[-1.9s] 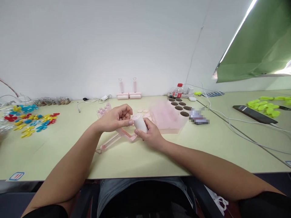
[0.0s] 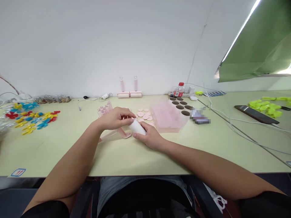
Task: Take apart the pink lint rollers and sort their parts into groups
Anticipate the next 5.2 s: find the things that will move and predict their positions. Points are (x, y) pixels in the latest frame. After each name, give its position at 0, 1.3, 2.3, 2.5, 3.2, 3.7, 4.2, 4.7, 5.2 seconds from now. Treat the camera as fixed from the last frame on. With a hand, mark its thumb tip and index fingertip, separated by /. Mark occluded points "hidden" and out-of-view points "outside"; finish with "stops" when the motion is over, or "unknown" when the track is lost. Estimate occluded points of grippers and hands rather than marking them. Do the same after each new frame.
white lint paper roll: (138, 128) (142, 127) (133, 117) (133, 117) (183, 105) (193, 120) (192, 117) stops
pink roller frame: (123, 133) (123, 133) (123, 133) (123, 133) (123, 133) (123, 133) (123, 133) (138, 122) (127, 148)
clear pink roller handle: (109, 136) (109, 136) (109, 136) (109, 136) (109, 136) (109, 136) (109, 136) (140, 129) (140, 137)
round pink end cap: hidden (145, 138) (142, 130) (144, 124) (143, 127) stops
left hand: (147, 121)/(150, 120) (148, 117)/(150, 116) (141, 111)/(137, 117) (141, 111)/(137, 117) (144, 112)/(142, 115) (144, 115)/(142, 118) (141, 112)/(139, 115) (132, 105)/(132, 112) (147, 146)/(141, 150)
right hand: (147, 135)/(147, 128) (155, 123)/(154, 128) (157, 128)/(155, 122) (157, 128)/(158, 119) (201, 101)/(218, 86) (206, 116)/(214, 109) (213, 119)/(218, 110) (149, 135)/(147, 133) (149, 157)/(153, 155)

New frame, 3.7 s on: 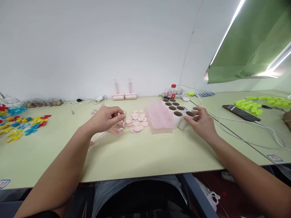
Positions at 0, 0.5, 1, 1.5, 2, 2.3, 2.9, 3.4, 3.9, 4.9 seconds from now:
pink roller frame: (115, 130) (115, 130) (130, 124) (121, 152) (94, 148) (89, 118) (119, 107) (118, 108) (119, 109) (120, 106)
clear pink roller handle: (100, 137) (100, 137) (133, 131) (133, 140) (134, 146) (127, 151) stops
left hand: (138, 117)/(136, 120) (135, 114)/(133, 118) (123, 108)/(124, 114) (141, 149)/(134, 153) (115, 139)/(114, 141) (107, 118)/(105, 120) (131, 110)/(130, 109) (128, 111)/(128, 110) (130, 111)/(130, 109) (130, 109)/(132, 108)
right hand: (198, 117)/(205, 110) (204, 119)/(208, 110) (143, 137)/(141, 135) (144, 159)/(148, 157) (147, 156)/(151, 152) (143, 161)/(149, 155) (143, 160)/(147, 155) stops

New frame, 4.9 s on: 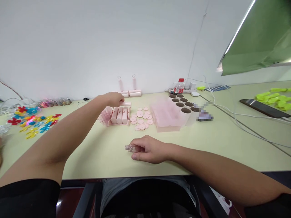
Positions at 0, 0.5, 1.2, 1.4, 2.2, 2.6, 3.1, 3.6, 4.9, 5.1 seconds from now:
clear pink roller handle: (131, 148) (131, 149) (135, 135) (141, 125) (129, 121) (125, 117) (124, 117) (122, 117) (100, 122) (99, 122)
pink handle plug with hanging loop: hidden hidden hidden hidden (137, 127) (134, 124) (132, 125) (131, 125) (132, 150) (131, 150)
left hand: (134, 107)/(136, 106) (133, 109)/(136, 106) (145, 100)/(144, 101) (156, 111)/(150, 119) (138, 105)/(141, 118) (131, 100)/(134, 116) (128, 100)/(133, 115) (125, 98)/(132, 115) (117, 127)/(114, 124) (118, 128)/(114, 128)
right hand: (146, 159)/(150, 154) (147, 160)/(150, 155) (146, 143)/(149, 141) (149, 131)/(152, 132) (150, 128)/(153, 135) (148, 125)/(150, 133) (147, 126)/(149, 135) (146, 127)/(147, 135) (144, 154)/(153, 157) (145, 154)/(152, 157)

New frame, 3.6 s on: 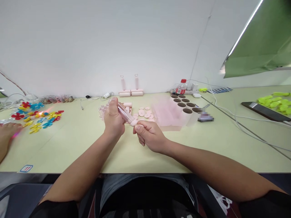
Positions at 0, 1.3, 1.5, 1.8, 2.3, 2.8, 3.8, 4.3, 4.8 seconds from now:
clear pink roller handle: (125, 114) (102, 119) stops
pink handle plug with hanging loop: (134, 122) (133, 147) (133, 147) (132, 147) (134, 145) (95, 129) hidden hidden hidden
translucent pink roller cover: (125, 93) (125, 93) (125, 93) (125, 93) (125, 93) (125, 93) (125, 93) (128, 90) (135, 70)
pink roller frame with clear handle: (124, 90) (124, 90) (124, 90) (124, 90) (124, 90) (124, 90) (124, 90) (129, 85) (133, 65)
left hand: (129, 95)/(135, 113) (119, 124)/(116, 122) (120, 126)/(116, 125) (121, 125)/(117, 126) (146, 146)/(147, 140) (114, 130)/(111, 131) (135, 79)/(132, 70) (135, 82)/(134, 80) (119, 54)/(117, 54)
right hand: (149, 125)/(149, 133) (146, 151)/(154, 154) (146, 152)/(153, 154) (145, 151)/(151, 154) (148, 150)/(153, 152) (148, 152)/(145, 151) (146, 152)/(142, 150) (145, 156)/(140, 152) (152, 124)/(151, 116)

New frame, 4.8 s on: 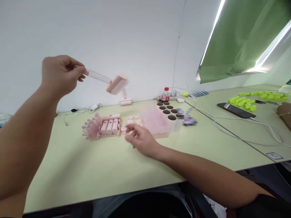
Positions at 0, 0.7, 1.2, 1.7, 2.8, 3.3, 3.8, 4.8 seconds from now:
translucent pink roller cover: (118, 85) (127, 93) (147, 108) stops
white lint paper roll: hidden (124, 97) (100, 93) (102, 92) (115, 98) (134, 134) (128, 145) (126, 146)
pink roller frame with clear handle: (112, 83) (115, 110) (96, 104) (98, 105) (106, 109) (118, 138) (117, 153) (118, 143)
left hand: (100, 71)/(99, 71) (123, 122)/(123, 120) (117, 119)/(118, 118) (119, 120)/(120, 119) (125, 123)/(127, 123) (131, 135)/(134, 123) (140, 150)/(138, 143) (140, 141)/(133, 141)
right hand: (139, 137)/(139, 128) (151, 99)/(143, 88) (167, 107)/(160, 99) (168, 107)/(161, 100) (155, 88)/(151, 84) (141, 134)/(143, 114) (137, 151)/(141, 135) (137, 153)/(137, 142)

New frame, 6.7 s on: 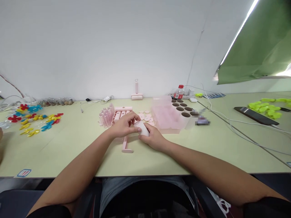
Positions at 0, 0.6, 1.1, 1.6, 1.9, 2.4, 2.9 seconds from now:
white lint paper roll: (142, 128) (143, 132) (142, 124) (138, 119) (135, 114) (143, 120) (157, 115)
round pink end cap: hidden (147, 143) (148, 132) (145, 128) (144, 128) (146, 130) (148, 134)
left hand: (156, 129)/(153, 123) (154, 118)/(151, 112) (154, 116)/(150, 119) (150, 113)/(147, 115) (145, 110)/(142, 113) (152, 114)/(148, 117) (157, 118)/(156, 111)
right hand: (154, 136)/(152, 130) (154, 128)/(153, 130) (160, 122)/(154, 126) (159, 126)/(155, 127) (160, 126)/(155, 127) (156, 128)/(159, 115) (173, 117)/(169, 102)

